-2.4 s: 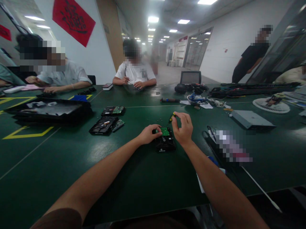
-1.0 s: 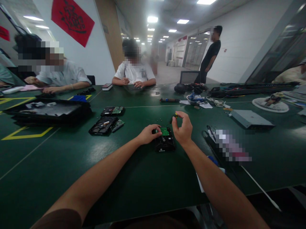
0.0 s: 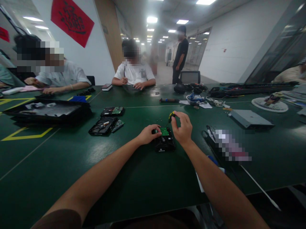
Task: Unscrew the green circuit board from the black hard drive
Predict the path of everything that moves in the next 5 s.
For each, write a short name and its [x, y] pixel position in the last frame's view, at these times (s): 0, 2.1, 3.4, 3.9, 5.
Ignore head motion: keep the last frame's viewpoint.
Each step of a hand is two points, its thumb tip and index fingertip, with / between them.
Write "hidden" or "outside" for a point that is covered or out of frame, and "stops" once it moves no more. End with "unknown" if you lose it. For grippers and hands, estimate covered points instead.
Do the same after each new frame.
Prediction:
yellow and black screwdriver: [171, 118] hidden [180, 137] [177, 133] [180, 138]
left hand: [161, 133]/[160, 132] [160, 133]/[160, 130] [160, 118]/[160, 119] [167, 118]/[166, 123] [176, 145]/[163, 125]

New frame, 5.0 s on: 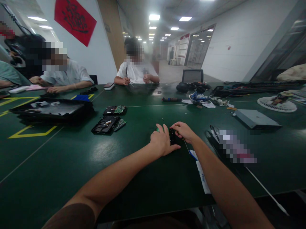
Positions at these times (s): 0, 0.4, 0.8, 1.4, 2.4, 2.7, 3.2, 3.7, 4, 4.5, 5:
yellow and black screwdriver: [184, 139] [189, 139] [187, 138] [189, 140] hidden hidden [178, 127] [180, 125] [180, 123] stops
left hand: [180, 145]/[166, 125] [160, 147]/[169, 125] [150, 139]/[166, 128] [169, 150]/[161, 132] [165, 146]/[163, 132] [165, 146]/[163, 132] [166, 146]/[164, 132] [167, 144]/[165, 130] [167, 141]/[166, 127] [167, 137]/[166, 124] [167, 137]/[166, 125]
right hand: [172, 126]/[172, 127] [178, 127]/[178, 128] [176, 127]/[176, 126] [174, 130]/[174, 131] [165, 134]/[165, 134] [166, 133]/[165, 134] [176, 126]/[175, 122] [178, 124]/[178, 120] [178, 122]/[178, 119] stops

